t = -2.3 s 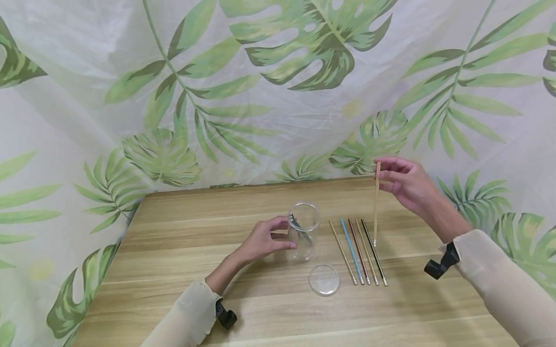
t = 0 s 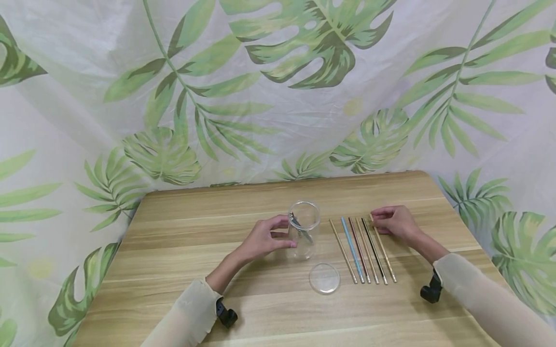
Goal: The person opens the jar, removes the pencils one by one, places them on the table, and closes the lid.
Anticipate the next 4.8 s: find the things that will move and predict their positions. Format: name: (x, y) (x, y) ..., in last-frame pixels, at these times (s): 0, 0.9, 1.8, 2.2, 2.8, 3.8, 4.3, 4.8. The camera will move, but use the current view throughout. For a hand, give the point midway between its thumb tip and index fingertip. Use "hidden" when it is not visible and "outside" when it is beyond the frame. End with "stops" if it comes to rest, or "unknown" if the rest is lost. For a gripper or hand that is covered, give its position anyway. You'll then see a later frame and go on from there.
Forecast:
right hand: (360, 218) (356, 222) (348, 201) (334, 196) (301, 209) (288, 220) stops

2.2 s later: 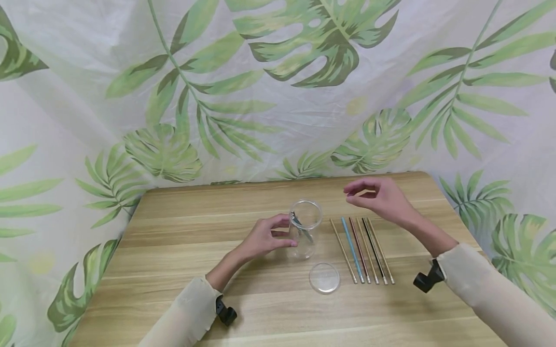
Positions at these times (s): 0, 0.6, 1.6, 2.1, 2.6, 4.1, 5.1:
teal pencil: (301, 227) (301, 227) (301, 227) (301, 227) (301, 230) (303, 228) (309, 210)
right hand: (335, 195) (303, 208) (289, 219) (289, 221) (287, 222) (288, 211) (304, 184)

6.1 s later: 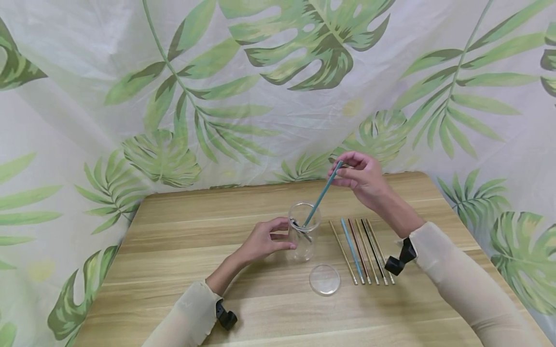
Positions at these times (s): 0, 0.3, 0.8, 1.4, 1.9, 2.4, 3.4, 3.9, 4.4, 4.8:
teal pencil: (321, 197) (331, 186) (349, 179) (367, 192) (379, 210) (386, 229) (390, 245) (389, 248) stops
right hand: (325, 167) (338, 157) (357, 148) (367, 158) (365, 176) (367, 195) (366, 214) (365, 217) stops

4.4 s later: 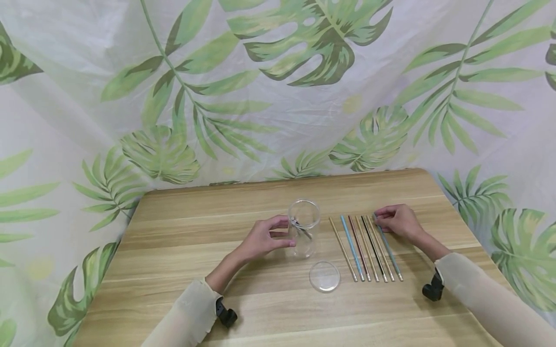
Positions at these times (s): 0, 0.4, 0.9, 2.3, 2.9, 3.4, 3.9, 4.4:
right hand: (363, 217) (362, 218) (361, 211) (305, 204) (292, 216) (290, 221) stops

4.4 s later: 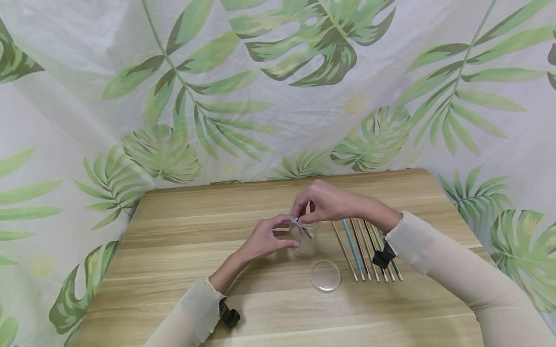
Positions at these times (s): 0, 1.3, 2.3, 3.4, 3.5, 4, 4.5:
dark striped pencil: (305, 230) (303, 218) (315, 196) (341, 176) (345, 178) (355, 178) (370, 189)
right hand: (287, 221) (293, 201) (312, 171) (350, 147) (352, 147) (360, 144) (363, 152)

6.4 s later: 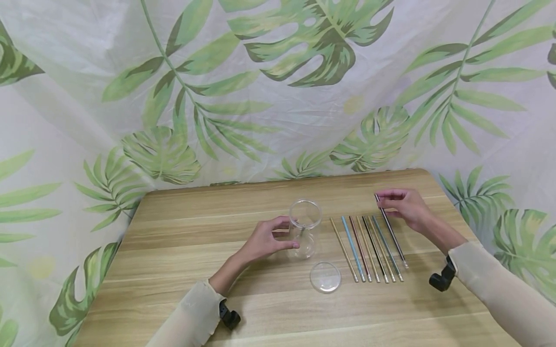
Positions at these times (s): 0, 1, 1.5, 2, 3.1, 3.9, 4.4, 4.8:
dark striped pencil: (392, 230) (395, 243) (397, 245) stops
right hand: (365, 199) (369, 212) (370, 215) (369, 217) (369, 219) (369, 214) (355, 204) (342, 198)

